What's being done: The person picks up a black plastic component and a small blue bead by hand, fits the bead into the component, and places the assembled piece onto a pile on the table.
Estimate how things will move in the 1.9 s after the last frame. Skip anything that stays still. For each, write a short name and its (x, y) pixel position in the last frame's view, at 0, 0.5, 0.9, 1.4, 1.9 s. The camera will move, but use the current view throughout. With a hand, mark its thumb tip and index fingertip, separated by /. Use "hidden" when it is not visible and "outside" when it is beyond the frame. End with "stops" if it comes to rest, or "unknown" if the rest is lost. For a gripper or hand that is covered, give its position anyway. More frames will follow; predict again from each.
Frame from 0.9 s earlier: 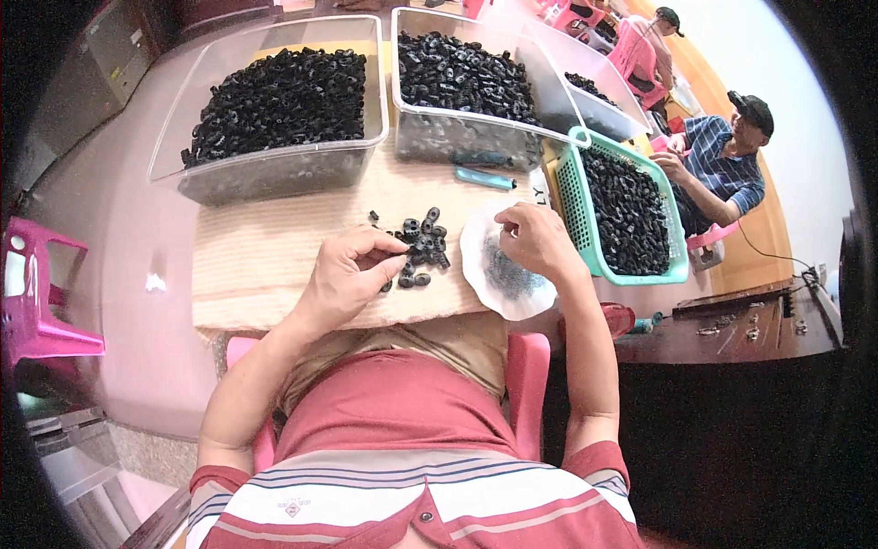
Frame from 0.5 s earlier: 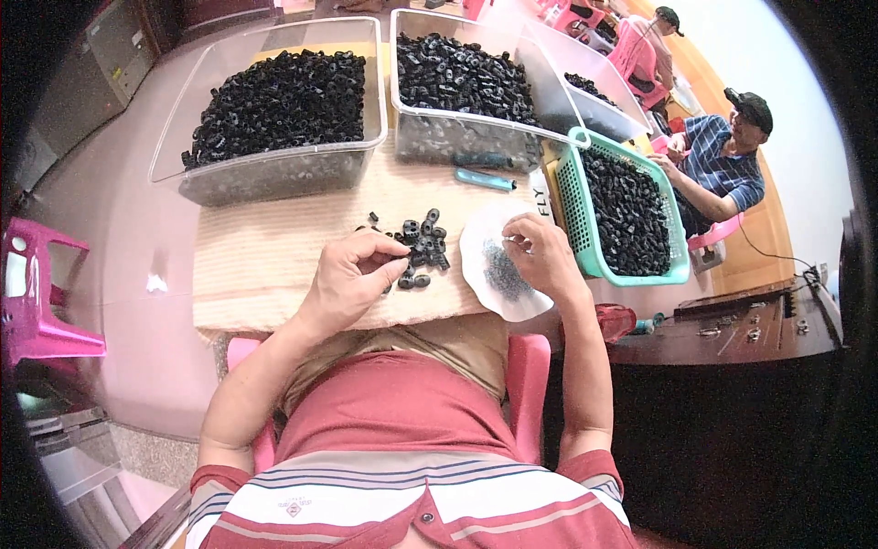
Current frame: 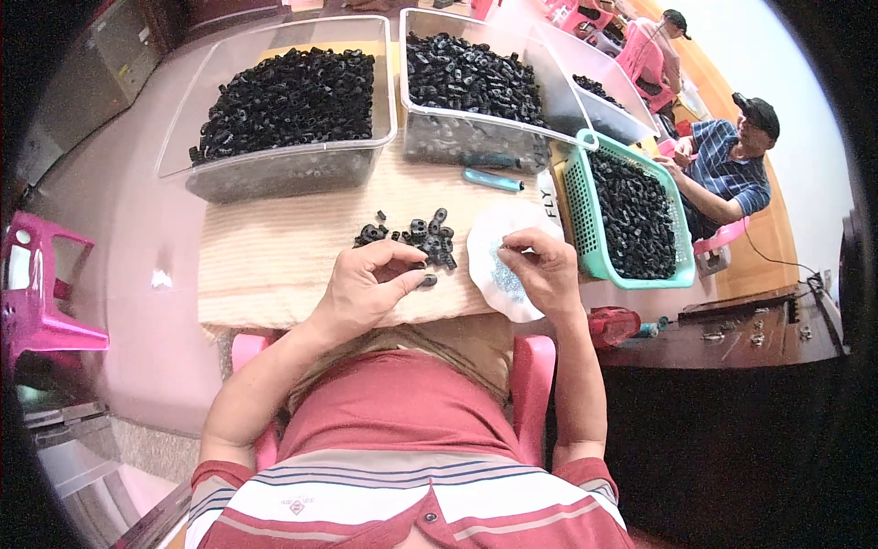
black plastic component: (420, 265) (434, 287) (436, 289) (427, 283) (381, 226)
small blue bead: (501, 247) (439, 286) (440, 288) hidden hidden
left hand: (419, 278)/(422, 262) (428, 297)/(428, 271) (429, 301)/(428, 276) (424, 291)/(421, 271) (383, 238)/(374, 225)
right hand: (501, 255)/(505, 244) (441, 299)/(446, 288) (443, 302)/(448, 290) (437, 295)/(432, 280) (400, 222)/(391, 208)

